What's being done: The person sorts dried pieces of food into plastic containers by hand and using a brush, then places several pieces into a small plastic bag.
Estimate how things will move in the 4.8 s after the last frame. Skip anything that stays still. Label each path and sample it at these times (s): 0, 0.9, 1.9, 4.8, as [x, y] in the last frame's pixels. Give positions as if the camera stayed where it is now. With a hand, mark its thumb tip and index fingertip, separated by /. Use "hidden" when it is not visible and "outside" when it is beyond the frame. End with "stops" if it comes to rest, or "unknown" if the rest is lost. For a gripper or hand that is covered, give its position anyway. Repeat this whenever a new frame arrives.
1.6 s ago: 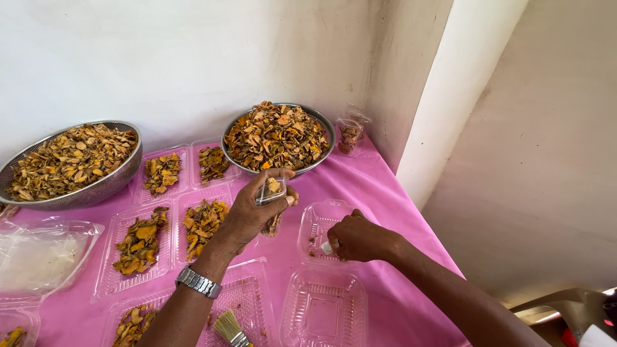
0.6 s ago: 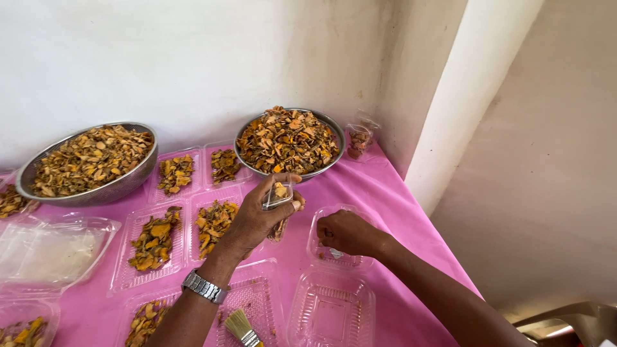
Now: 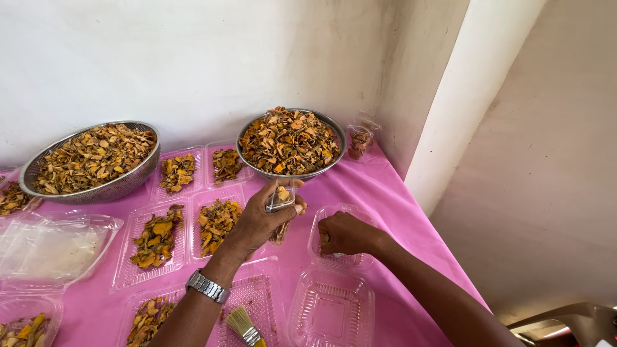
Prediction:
small plastic bag of dried pieces: [281, 211] [301, 232] [302, 214] [357, 148]
left hand: [302, 215]/[301, 185] [326, 233]/[321, 200] [322, 212]/[321, 194] outside/[285, 332]
right hand: [326, 246]/[332, 242] [310, 201]/[300, 196] [312, 202]/[311, 197] [359, 224]/[371, 211]

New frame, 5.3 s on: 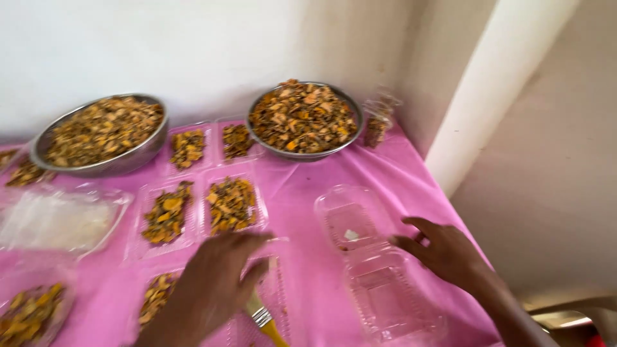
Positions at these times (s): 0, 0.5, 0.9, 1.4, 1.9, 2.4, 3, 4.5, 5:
clear clamshell container with white label: [366, 253] [373, 258] [286, 234] [180, 246] [213, 215] [354, 237] [357, 244] stops
yellow-handled brush: [264, 320] [264, 320] [264, 320] [264, 320] [264, 320] [264, 320] [268, 321] [369, 308] [362, 318]
clear hinged tray with dried pieces in one half: [207, 299] [207, 299] [207, 299] [207, 299] [207, 299] [207, 299] [221, 310] hidden hidden
left hand: [271, 261]/[278, 236] [315, 205]/[321, 201] [220, 177]/[221, 165] [151, 268]/[142, 239] [148, 233]/[136, 195] [192, 289]/[204, 243] [175, 266]/[174, 250] unknown
right hand: [391, 242]/[398, 218] [411, 277]/[405, 274] [342, 237]/[339, 219] [283, 263]/[256, 237] [296, 217]/[282, 193] [398, 253]/[390, 240] [275, 330]/[264, 304] [373, 318]/[361, 280] [365, 331]/[351, 298]

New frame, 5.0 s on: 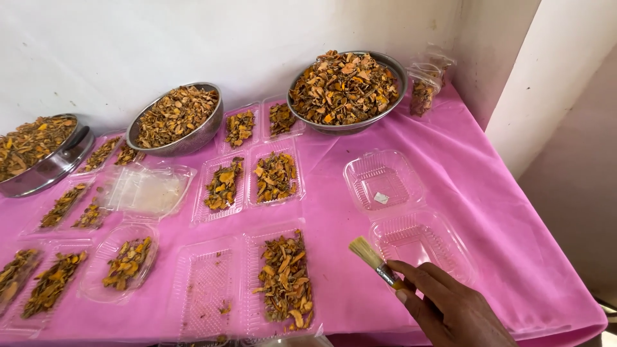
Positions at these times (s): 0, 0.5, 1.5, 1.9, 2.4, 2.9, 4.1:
clear clamshell container with white label: [398, 213] [398, 213] [398, 213] [398, 213] [397, 217] [387, 232] [383, 225]
yellow-handled brush: [393, 280] [359, 229] [330, 176] [337, 206] [415, 198] [408, 211] [323, 225]
dried orange food piece: hidden hidden hidden hidden hidden [293, 245] [283, 253]
right hand: [402, 296]/[390, 265] [379, 240]/[369, 223] [337, 187]/[332, 192] [340, 232]/[331, 224] [423, 220]/[419, 198] [408, 226]/[407, 202] [326, 241]/[310, 232]

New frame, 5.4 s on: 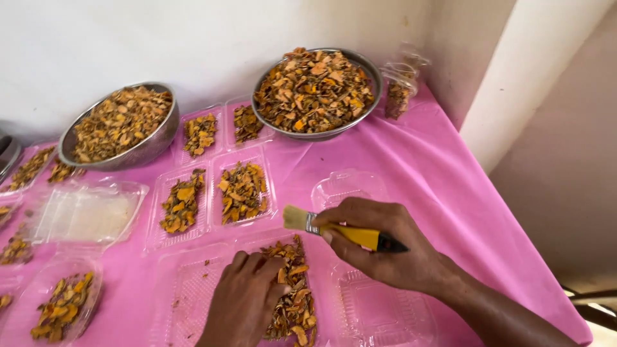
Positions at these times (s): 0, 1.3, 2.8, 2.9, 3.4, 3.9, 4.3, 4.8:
yellow-handled brush: [344, 231] [328, 266] [317, 274] [334, 257] [399, 172] [355, 221] [322, 260] [337, 241]
dried orange food piece: hidden [261, 261] [353, 202] stops
dried orange food piece: hidden hidden [270, 264] [269, 261] [337, 210] hidden hidden hidden
dried orange food piece: hidden hidden hidden hidden hidden hidden [269, 257] [280, 241]
left hand: [287, 288]/[285, 264] [260, 262]/[262, 260] [267, 272]/[272, 263] [265, 269]/[270, 263] [332, 203]/[338, 201] [276, 266]/[282, 258] [270, 258]/[273, 256] [273, 241]/[277, 243]
right hand: [327, 236]/[314, 223] [315, 276]/[295, 266] [308, 280]/[291, 270] [315, 261]/[302, 255] [382, 164]/[374, 156] [334, 220]/[326, 211] [310, 266]/[297, 263] [321, 246]/[310, 247]

